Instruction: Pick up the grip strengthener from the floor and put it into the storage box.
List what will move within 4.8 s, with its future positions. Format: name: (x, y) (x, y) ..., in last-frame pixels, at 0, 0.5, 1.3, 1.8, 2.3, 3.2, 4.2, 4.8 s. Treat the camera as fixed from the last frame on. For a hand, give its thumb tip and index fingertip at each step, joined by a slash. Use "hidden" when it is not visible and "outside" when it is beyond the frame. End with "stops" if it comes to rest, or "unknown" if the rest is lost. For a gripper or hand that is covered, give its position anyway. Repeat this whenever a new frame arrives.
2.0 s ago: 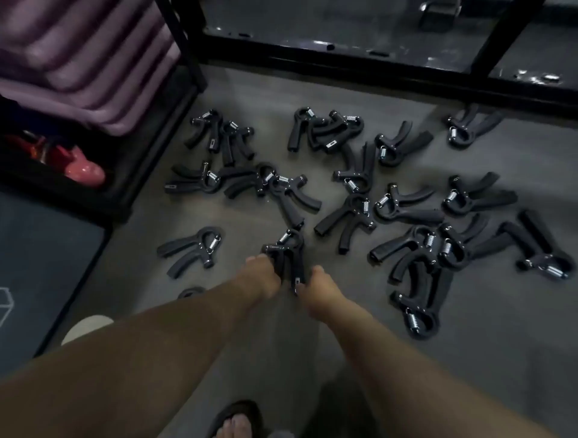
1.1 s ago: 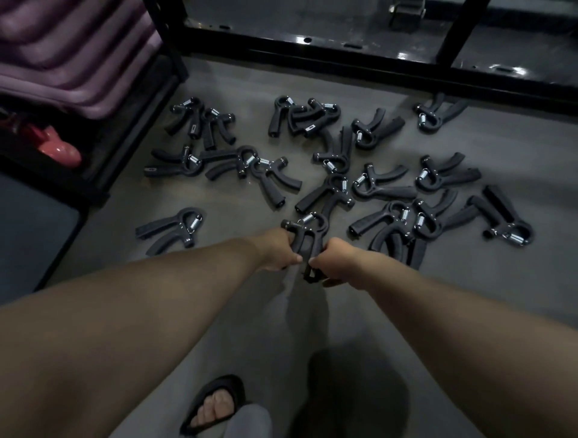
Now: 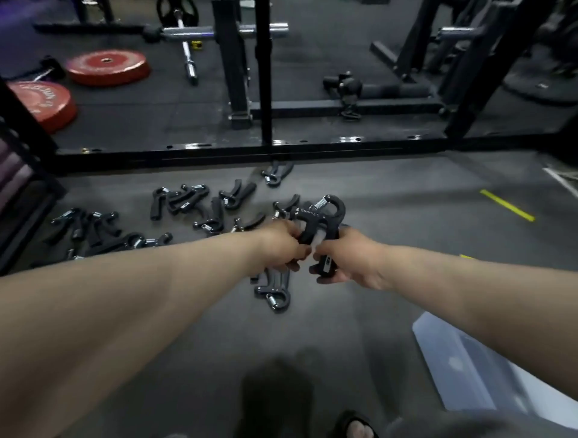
black grip strengthener: (321, 230) (415, 237) (383, 245) (484, 266) (511, 347) (479, 341) (459, 327) (459, 327)
left hand: (309, 251)/(309, 246) (389, 241)/(396, 230) (366, 248)/(373, 244) (464, 272)/(473, 269) (475, 348)/(482, 343) (468, 344)/(463, 342) (415, 233)/(423, 237) (245, 256)/(245, 246)
right hand: (316, 253)/(309, 246) (404, 252)/(393, 257) (379, 255)/(373, 267) (482, 279)/(471, 292) (498, 358)/(490, 366) (471, 354)/(466, 354) (478, 239)/(477, 242) (265, 294)/(278, 276)

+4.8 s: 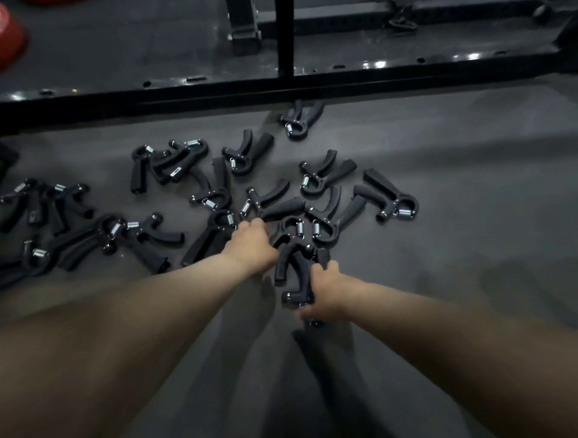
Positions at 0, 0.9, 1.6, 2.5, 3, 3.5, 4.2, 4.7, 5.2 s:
black grip strengthener: (305, 289) (321, 315) (358, 270) (573, 200) outside outside outside outside outside
left hand: (267, 252)/(265, 234) (300, 312)/(306, 291) (325, 249)/(331, 256) (543, 217)/(541, 221) outside outside outside unknown
right hand: (300, 311)/(315, 277) (342, 303)/(324, 286) (378, 279)/(363, 281) (573, 222)/(552, 231) outside outside outside unknown

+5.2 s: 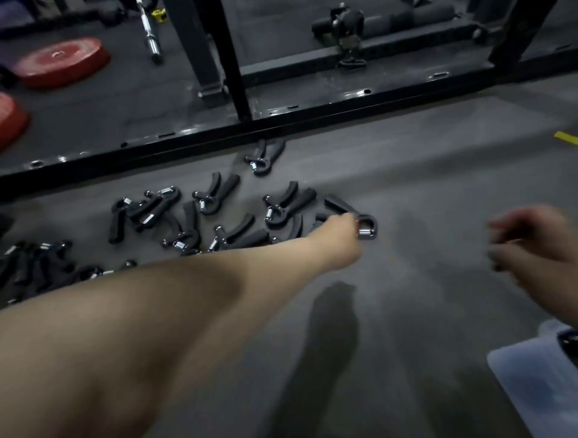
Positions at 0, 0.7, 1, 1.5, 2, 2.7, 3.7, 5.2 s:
black grip strengthener: (254, 268) (254, 268) (253, 283) (329, 272) (512, 255) outside outside hidden
left hand: (350, 240)/(354, 237) (236, 286)/(218, 274) (242, 293)/(233, 286) (323, 303)/(336, 311) (513, 296)/(515, 288) outside outside (250, 315)/(260, 310)
right hand: (492, 252)/(484, 231) (243, 313)/(238, 308) (243, 294)/(236, 307) (317, 313)/(313, 313) (515, 290)/(479, 275) outside outside (293, 305)/(295, 297)

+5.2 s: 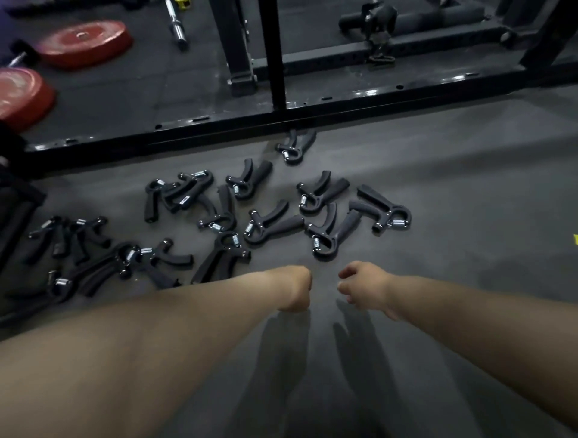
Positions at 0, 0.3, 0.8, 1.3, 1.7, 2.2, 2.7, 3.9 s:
black grip strengthener: (329, 231) (329, 231) (329, 231) (332, 251) (342, 230) (420, 228) outside outside
left hand: (298, 293)/(303, 290) (278, 306)/(282, 294) (295, 265)/(297, 259) (306, 266)/(311, 248) (333, 244)/(329, 234) (420, 239)/(414, 251) outside outside
right hand: (339, 286)/(339, 279) (317, 278)/(315, 266) (334, 265)/(322, 245) (335, 268)/(334, 260) (357, 198)/(344, 211) (424, 236)/(414, 240) outside outside

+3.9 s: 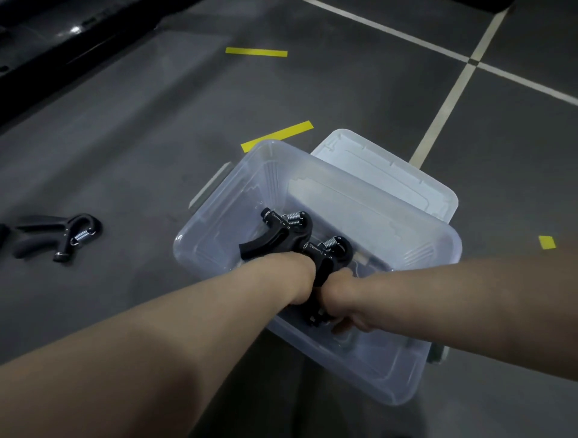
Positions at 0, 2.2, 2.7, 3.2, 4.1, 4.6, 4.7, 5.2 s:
black grip strengthener: (323, 269) (273, 281) (251, 333) (290, 305) stops
left hand: (295, 292)/(296, 291) (260, 264)/(246, 274) (238, 301)/(238, 303) (49, 294)/(76, 277) outside outside outside outside
right hand: (320, 294)/(315, 302) (303, 288)/(297, 288) (270, 304)/(268, 308) (141, 236)/(134, 241) outside outside outside outside

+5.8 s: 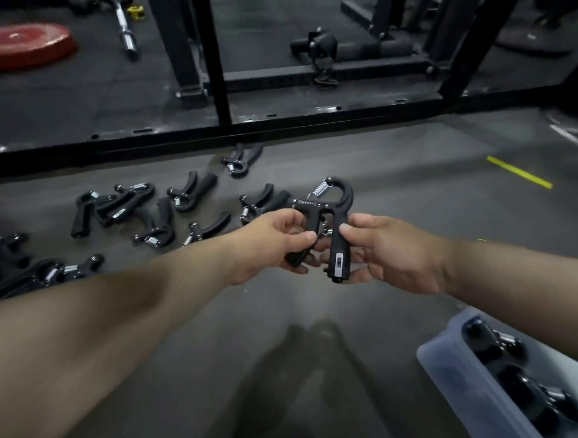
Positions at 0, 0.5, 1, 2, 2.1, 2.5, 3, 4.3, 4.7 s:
black grip strengthener: (323, 224) (537, 286) (527, 368) (496, 363) stops
black grip strengthener: (317, 221) (317, 221) (317, 221) (317, 221) (317, 221) (317, 221) (317, 221) (311, 238) (320, 225)
left hand: (313, 237)/(315, 233) (520, 309)/(531, 303) (502, 363)/(509, 367) (538, 328)/(554, 342) (519, 283)/(525, 287) (321, 233)/(316, 228) (297, 216)/(305, 216) (304, 230)/(318, 215) (310, 226)/(307, 215)
right hand: (340, 228)/(321, 230) (546, 303)/(538, 306) (528, 374)/(513, 391) (538, 322)/(523, 344) (532, 297)/(517, 318) (477, 249)/(465, 256) (388, 253)/(378, 258) (320, 255)/(317, 246) (361, 229)/(350, 198)

